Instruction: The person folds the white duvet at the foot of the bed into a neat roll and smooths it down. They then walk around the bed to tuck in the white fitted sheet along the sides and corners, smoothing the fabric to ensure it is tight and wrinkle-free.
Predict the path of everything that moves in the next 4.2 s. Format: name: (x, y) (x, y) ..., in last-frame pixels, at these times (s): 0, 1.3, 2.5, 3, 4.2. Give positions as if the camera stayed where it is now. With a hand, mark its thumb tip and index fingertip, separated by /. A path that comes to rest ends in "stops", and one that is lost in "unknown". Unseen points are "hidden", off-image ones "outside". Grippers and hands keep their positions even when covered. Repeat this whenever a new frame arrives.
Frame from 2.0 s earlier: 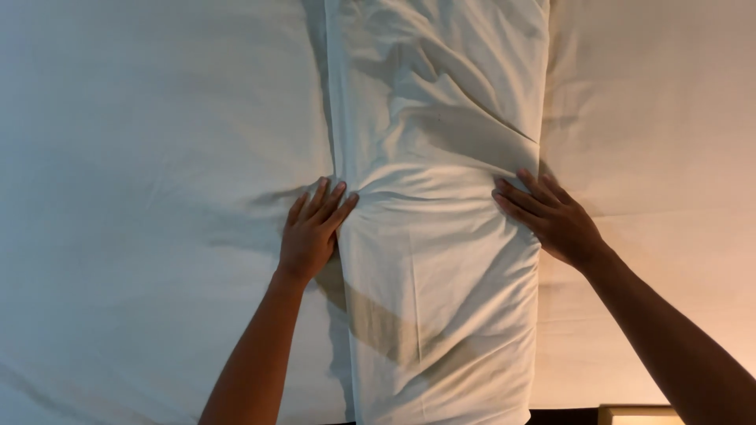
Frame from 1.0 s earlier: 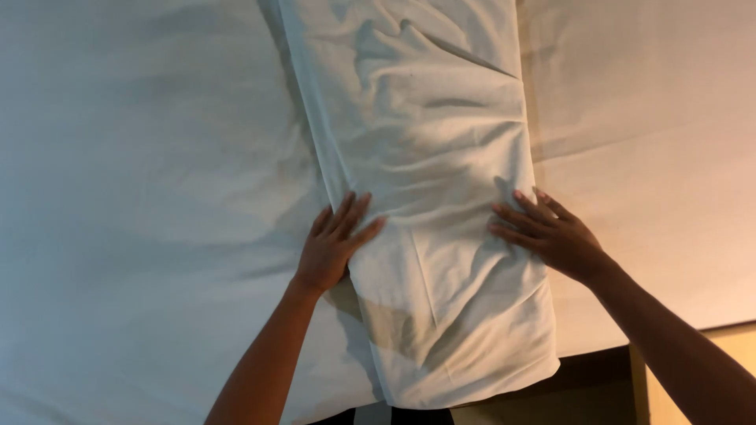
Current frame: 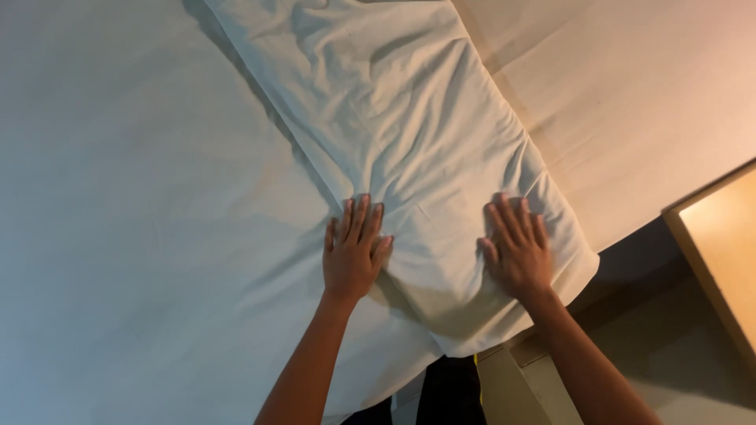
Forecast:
white duvet: (378, 165) (393, 119) (400, 126) (389, 144) (366, 171)
left hand: (390, 240)/(382, 207) (536, 164)/(543, 141) (503, 216)/(509, 186) (449, 253)/(453, 219) (428, 310)/(445, 283)
right hand: (482, 244)/(487, 209) (566, 220)/(570, 209) (500, 246)/(520, 217) (444, 265)/(464, 232) (463, 275)/(492, 250)

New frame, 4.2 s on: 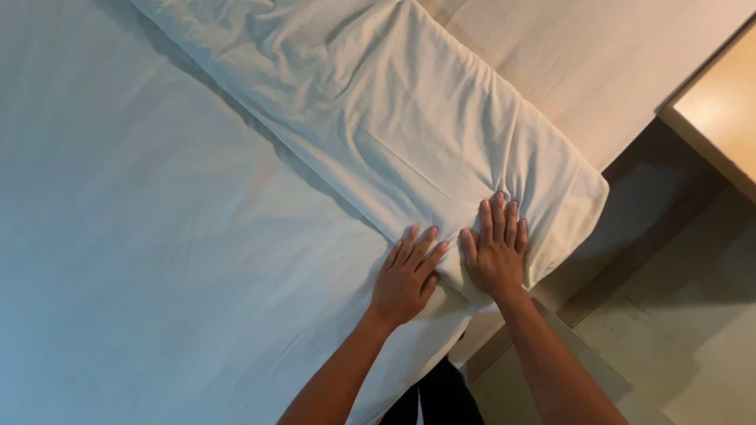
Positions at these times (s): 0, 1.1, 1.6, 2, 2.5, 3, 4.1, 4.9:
white duvet: (343, 153) (364, 153) (346, 143) (360, 146) (346, 127) (327, 111) (313, 57) (291, 43)
left hand: (435, 275)/(445, 244) (440, 253)/(469, 238) (461, 302)/(478, 278) (427, 215)/(423, 179) (407, 191)/(399, 157) (399, 144)/(390, 110) (383, 93)/(374, 56) (357, 22)/(357, 17)
right hand: (465, 234)/(488, 202) (491, 300)/(519, 260) (485, 310)/(509, 273) (469, 240)/(492, 213) (476, 216)/(502, 188) (444, 148)/(456, 109) (439, 125)/(455, 85) (383, 44)/(381, 10)

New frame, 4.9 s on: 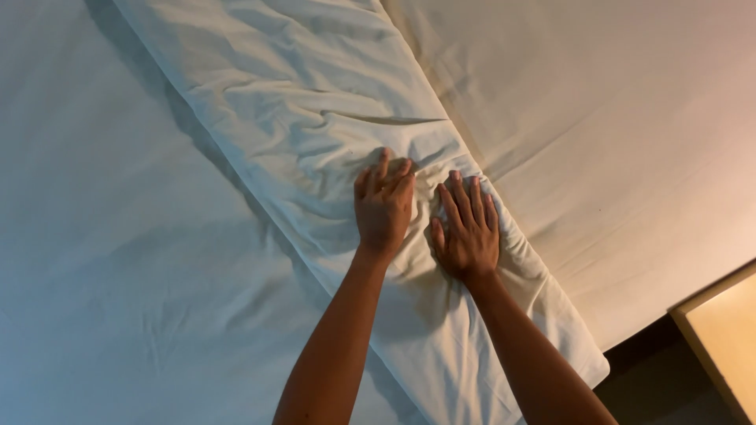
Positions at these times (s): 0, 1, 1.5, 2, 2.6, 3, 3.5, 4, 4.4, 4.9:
white duvet: (331, 189) (325, 180) (328, 174) (327, 171) (328, 167) (328, 166) (324, 172) (313, 177) (322, 192) (318, 193)
left hand: (410, 181)/(411, 176) (385, 195)/(393, 180) (372, 208)/(382, 188) (427, 128)/(424, 112) (444, 116)/(439, 114) (445, 106)/(440, 110) (403, 190)/(383, 157) (360, 202)/(343, 177) (346, 213)/(346, 208) (341, 232)/(338, 210)
right hand: (435, 219)/(442, 184) (426, 172)/(421, 145) (460, 170)/(454, 163) (453, 178)/(449, 147) (450, 182)/(454, 146) (448, 186)/(453, 146) (450, 188)/(451, 154) (448, 192)/(449, 154) (406, 193)/(398, 167) (421, 211)/(412, 200)

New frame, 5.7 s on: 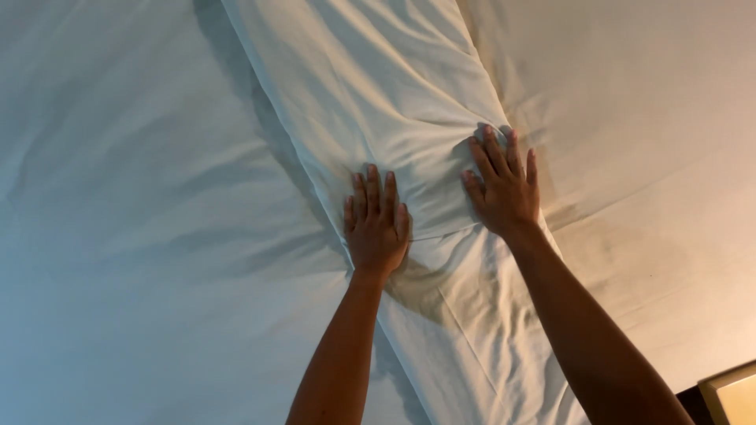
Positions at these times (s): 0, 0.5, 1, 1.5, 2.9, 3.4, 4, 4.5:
white duvet: (372, 183) (373, 199) (376, 236) (375, 319) (100, 268) stops
left hand: (400, 207)/(389, 174) (401, 206)/(387, 172) (457, 330)/(451, 291) outside/(492, 415) outside unknown
right hand: (465, 174)/(473, 138) (465, 238)/(471, 200) (485, 324)/(491, 285) (511, 415)/(533, 380) outside unknown

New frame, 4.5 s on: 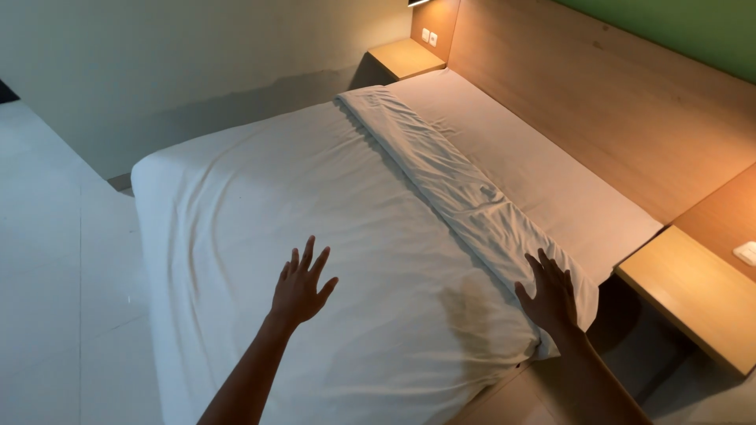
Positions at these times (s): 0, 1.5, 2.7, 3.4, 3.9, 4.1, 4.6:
left hand: (336, 281)/(327, 248) (191, 411)/(209, 365) outside/(0, 366) outside outside outside (50, 265)/(66, 253)
right hand: (516, 285)/(529, 254) outside outside (69, 350)/(93, 322) (88, 297)/(105, 274) (98, 282)/(115, 261) (104, 281)/(122, 264)

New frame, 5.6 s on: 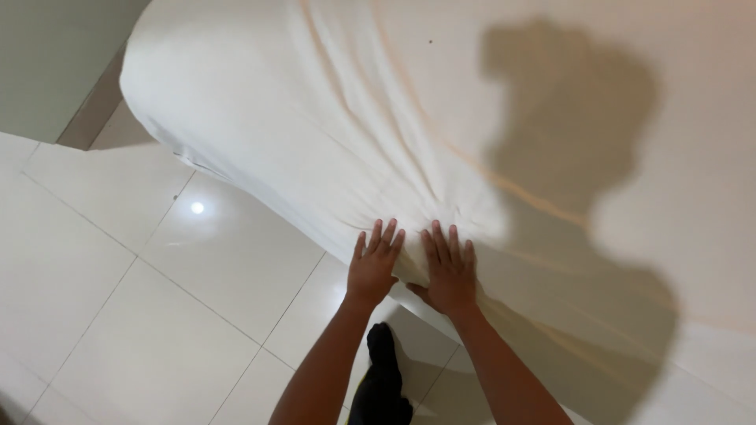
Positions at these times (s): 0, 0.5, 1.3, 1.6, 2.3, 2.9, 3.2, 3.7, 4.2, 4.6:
white duvet: (496, 118) (496, 118) (496, 118) (496, 118) (496, 118) (496, 118) (513, 144) (519, 152) (519, 138) (509, 134)
left hand: (396, 278)/(402, 231) (402, 273)/(404, 232) (414, 273)/(425, 259) (414, 291)/(425, 281) (408, 313)/(417, 300) (405, 312)/(416, 299) (405, 311)/(416, 298) (408, 315)/(419, 301) (372, 300)/(381, 282) (334, 265)/(335, 256)
right hand: (408, 290)/(427, 233) (401, 279)/(426, 236) (419, 292)/(438, 252) (423, 310)/(433, 280) (422, 345)/(436, 307) (466, 362)/(464, 340) (519, 378)/(528, 357) (532, 394)/(541, 377) (401, 318)/(419, 284) (401, 323)/(417, 288)

